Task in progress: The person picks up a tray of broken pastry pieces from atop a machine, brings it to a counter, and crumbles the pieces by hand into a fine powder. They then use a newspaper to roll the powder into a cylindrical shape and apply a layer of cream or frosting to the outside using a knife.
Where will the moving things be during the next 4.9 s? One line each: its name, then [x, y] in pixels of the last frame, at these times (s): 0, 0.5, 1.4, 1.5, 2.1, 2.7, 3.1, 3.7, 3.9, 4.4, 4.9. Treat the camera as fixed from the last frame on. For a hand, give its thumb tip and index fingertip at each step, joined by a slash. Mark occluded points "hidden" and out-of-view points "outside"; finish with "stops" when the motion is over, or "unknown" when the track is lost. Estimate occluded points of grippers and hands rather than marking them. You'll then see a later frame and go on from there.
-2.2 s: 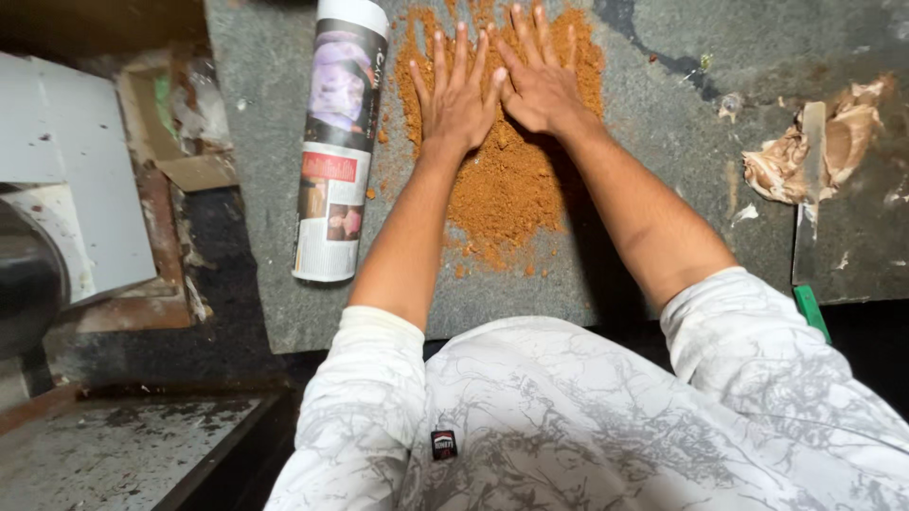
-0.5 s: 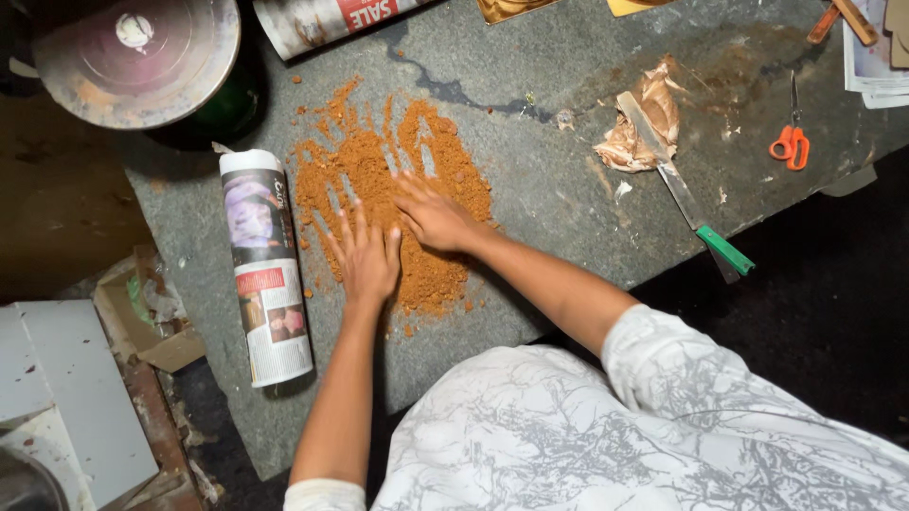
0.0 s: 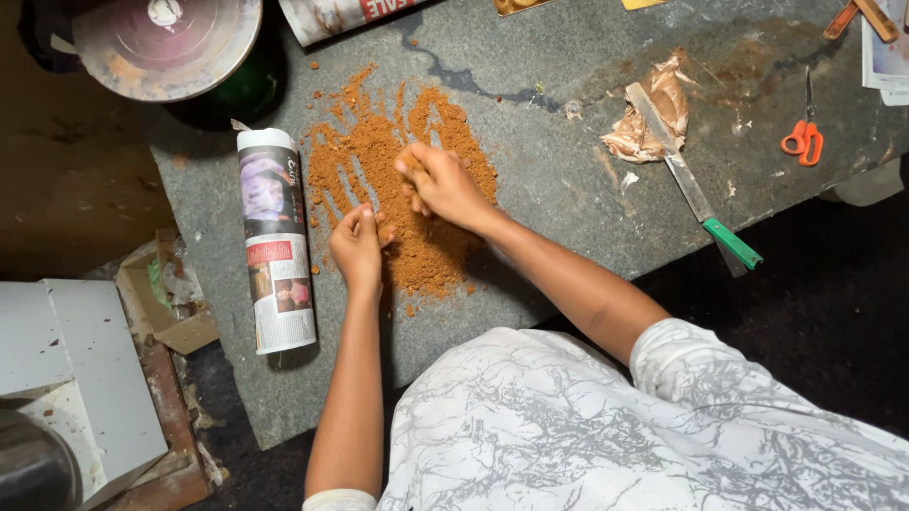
outer newspaper sheet with purple advert: [276, 241] [276, 241] [276, 241] [276, 241] [272, 251] [276, 253] [273, 240] [269, 209] [266, 211] [268, 234] [274, 226]
pile of orange pastry crumbs: [401, 185] [401, 185] [396, 194] [387, 195] [364, 202] [384, 201] [387, 200] [376, 156] [393, 149] [383, 193] [378, 177]
left hand: [369, 212]/[373, 208] [324, 195]/[361, 173] [291, 252]/[302, 239] [303, 250]/[300, 241] [311, 265]/[243, 242] [313, 262]/[249, 239] [312, 258]/[242, 228] [305, 248]/[234, 216] [303, 250]/[232, 220] [305, 259]/[233, 231] [308, 255]/[238, 231]
right hand: [404, 169]/[402, 175] [348, 200]/[342, 175] [421, 291]/[425, 230] [387, 265]/[394, 207] [390, 266]/[398, 218] [425, 148]/[435, 125] [361, 154]/[373, 147] [309, 159]/[295, 138] [357, 246]/[341, 243] [380, 226]/[357, 204] [397, 284]/[370, 257]

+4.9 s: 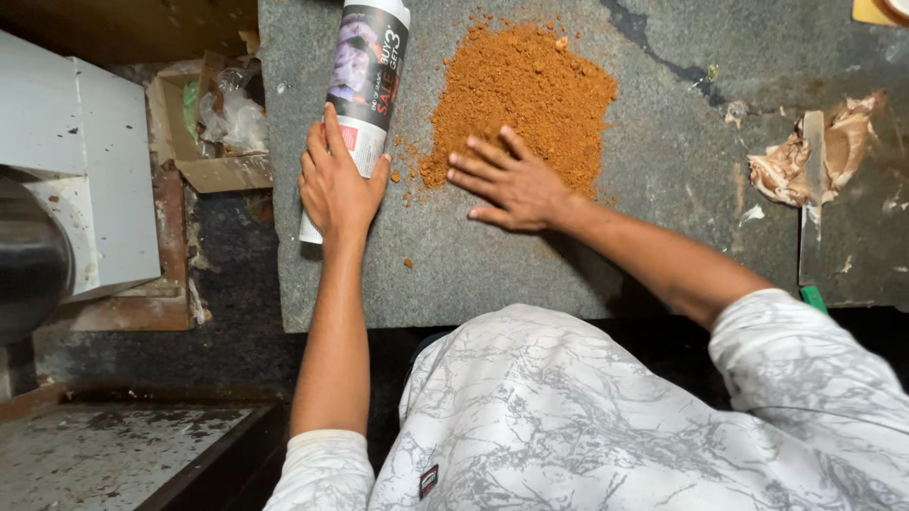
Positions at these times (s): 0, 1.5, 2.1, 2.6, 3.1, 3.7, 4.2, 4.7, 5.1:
outer newspaper sheet with purple advert: [361, 114] [335, 145] [433, 111] [677, 79] [810, 123] [419, 39] [379, 13] [211, 235] [211, 235]
inner newspaper sheet with dark photos: hidden hidden hidden [444, 225] [475, 220] [438, 261] [417, 264] [402, 254] [398, 244]
pile of orange pastry crumbs: [523, 108] [572, 133] stops
left hand: [385, 160]/[322, 105] [370, 159]/[312, 124] [419, 167]/[445, 131] [387, 159]/[450, 147] [441, 164]/[492, 158] [468, 202]/[409, 156] [428, 207]/[387, 176] [371, 213]/[389, 203] [353, 202]/[371, 176]
right hand: [471, 228]/[449, 185] [560, 182]/[584, 121] [514, 134]/[503, 141] unknown

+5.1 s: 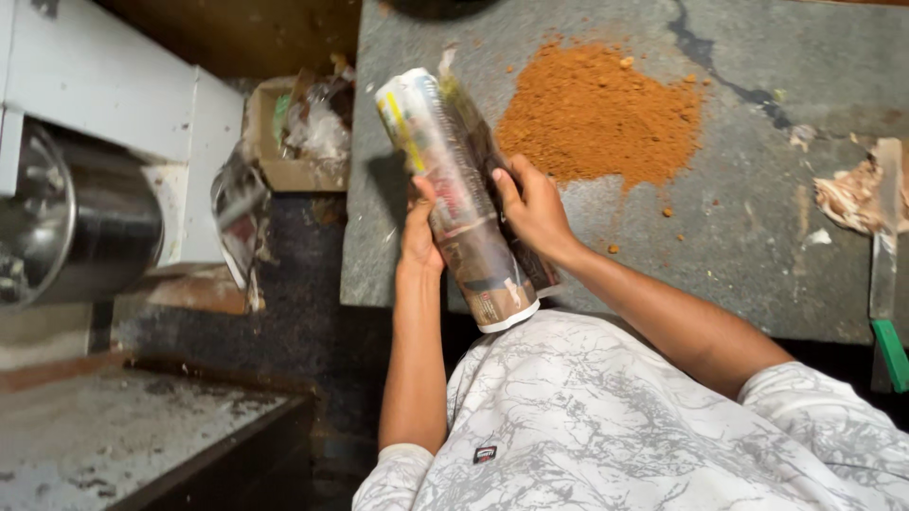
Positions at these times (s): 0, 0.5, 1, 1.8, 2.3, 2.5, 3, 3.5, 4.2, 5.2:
inner newspaper sheet with dark photos: [462, 202] [693, 164] [845, 275] [834, 229] [558, 165] [483, 147] [342, 114] [370, 128] stops
golden cake roll: hidden [519, 156] [575, 145] [565, 201] [566, 193] [538, 216] [538, 216] [583, 263] [687, 249] [635, 235]
green-handled palette knife: [885, 267] [885, 267] [885, 267] [885, 267] [885, 267] [885, 267] [885, 267] [885, 267] [885, 267] outside
left hand: [418, 179]/[436, 164] [467, 145]/[523, 149] [549, 166]/[578, 163] [534, 259]/[532, 180] [550, 239]/[542, 129] [568, 229]/[506, 108] [303, 110]/[268, 120] [537, 325]/[524, 231] [597, 255]/[588, 194] [550, 270]/[536, 187]
right hand: [498, 172]/[504, 180] outside/[850, 33] outside outside unknown

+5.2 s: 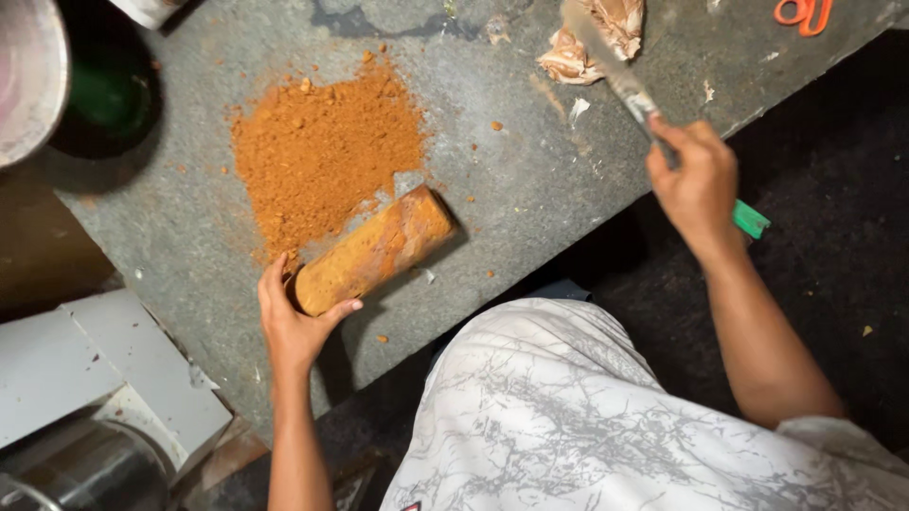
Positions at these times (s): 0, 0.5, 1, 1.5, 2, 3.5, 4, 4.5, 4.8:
golden cake roll: [372, 251] [366, 244] [348, 234] [351, 244] [381, 231] [358, 249] [376, 243] [365, 231] [367, 226]
green-handled palette knife: [646, 111] [503, 204] [466, 256] [442, 248] [612, 118] [445, 264] [487, 243] [472, 231] [376, 278]
left hand: [360, 306]/[285, 254] [361, 269]/[306, 237] [374, 269]/[309, 229] [378, 277]/[302, 237] [373, 280]/[297, 248] [371, 288]/[321, 260] [376, 293]/[334, 269] [367, 278]/[306, 246] [368, 277]/[302, 243]
right hand: [657, 151]/[659, 126] [536, 239]/[532, 202] [515, 276]/[520, 267] [474, 255]/[482, 237] [619, 143]/[625, 131] [482, 263]/[492, 244] [515, 254]/[529, 237] [493, 235]/[504, 223] [417, 293]/[420, 275]

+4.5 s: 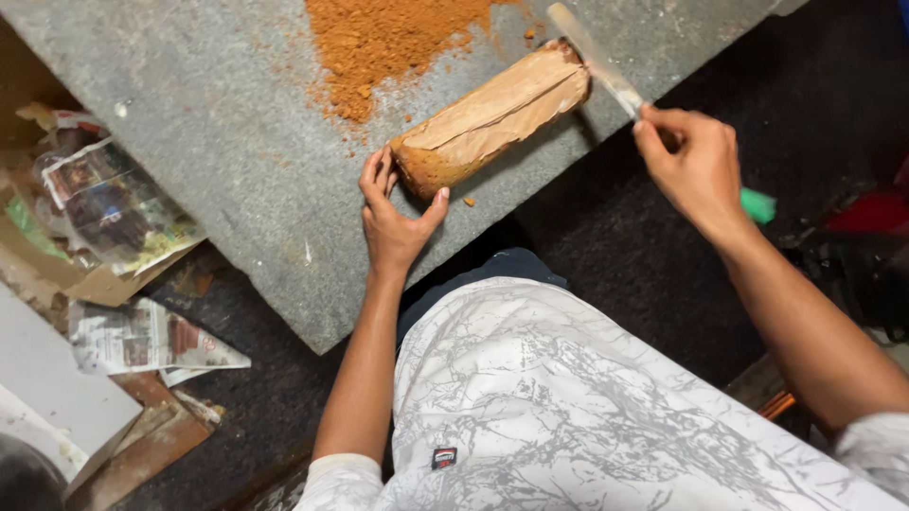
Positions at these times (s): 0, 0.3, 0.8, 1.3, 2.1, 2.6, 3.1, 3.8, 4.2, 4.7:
golden cake roll: [490, 121] [495, 114] [492, 129] [485, 115] [476, 98] [480, 101] [474, 101] [473, 104] [468, 92] [475, 94]
green-handled palette knife: [642, 114] [502, 176] [525, 177] [484, 178] [641, 48] [537, 169] [528, 125] [565, 88] [554, 132] [502, 150]
left hand: [444, 192]/[378, 150] [445, 192]/[373, 147] [448, 202]/[382, 155] [445, 188]/[380, 148] [428, 171]/[369, 144] [430, 172]/[371, 143] [429, 176]/[373, 144] [435, 171]/[376, 138] [427, 162]/[383, 127] [431, 168]/[377, 158]
right hand: [619, 133]/[626, 123] [519, 203]/[520, 184] [534, 203]/[534, 186] [511, 189]/[514, 177] [632, 66]/[641, 54] [558, 188]/[553, 172] [532, 155]/[534, 142] [549, 119]/[548, 109] [558, 152]/[567, 157] [513, 170]/[516, 158]

